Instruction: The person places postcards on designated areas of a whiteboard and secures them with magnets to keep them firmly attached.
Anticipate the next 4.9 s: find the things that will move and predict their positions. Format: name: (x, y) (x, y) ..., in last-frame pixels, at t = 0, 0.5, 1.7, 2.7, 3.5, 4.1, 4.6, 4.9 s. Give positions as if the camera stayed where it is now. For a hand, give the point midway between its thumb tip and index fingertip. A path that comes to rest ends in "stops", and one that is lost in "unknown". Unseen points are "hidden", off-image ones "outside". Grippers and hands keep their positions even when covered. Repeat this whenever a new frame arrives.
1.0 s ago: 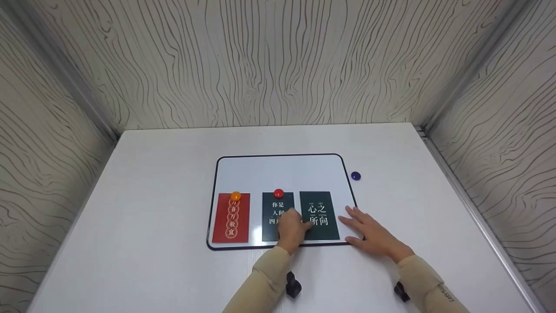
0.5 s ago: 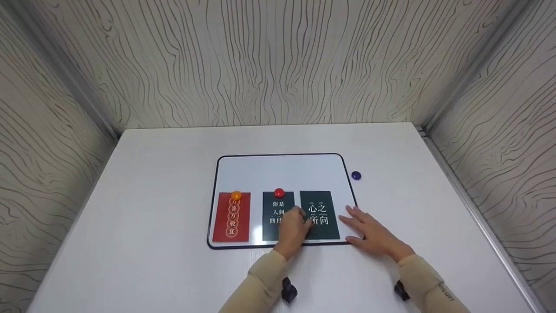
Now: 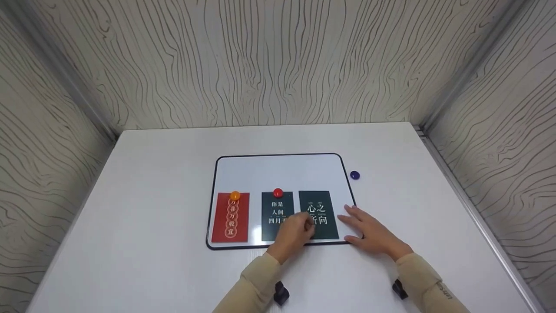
left hand: (320, 233) (323, 239) (324, 251) unknown
right hand: (348, 233) (349, 227) (359, 204) (364, 192) (363, 185) stops

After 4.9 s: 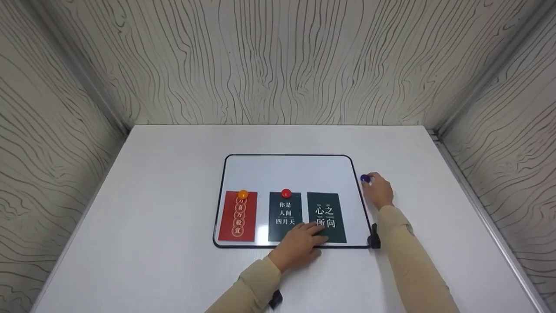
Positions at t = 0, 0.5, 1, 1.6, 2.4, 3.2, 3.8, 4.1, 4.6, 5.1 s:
blue round magnet: (365, 178) (365, 179) (365, 179) (361, 182) (355, 182) (345, 184) (335, 187) (333, 188) (328, 190) (325, 191)
right hand: (372, 186) (372, 187) (371, 188) (369, 189) (362, 191) (352, 192) (342, 196) (340, 197) (335, 198) (332, 198)

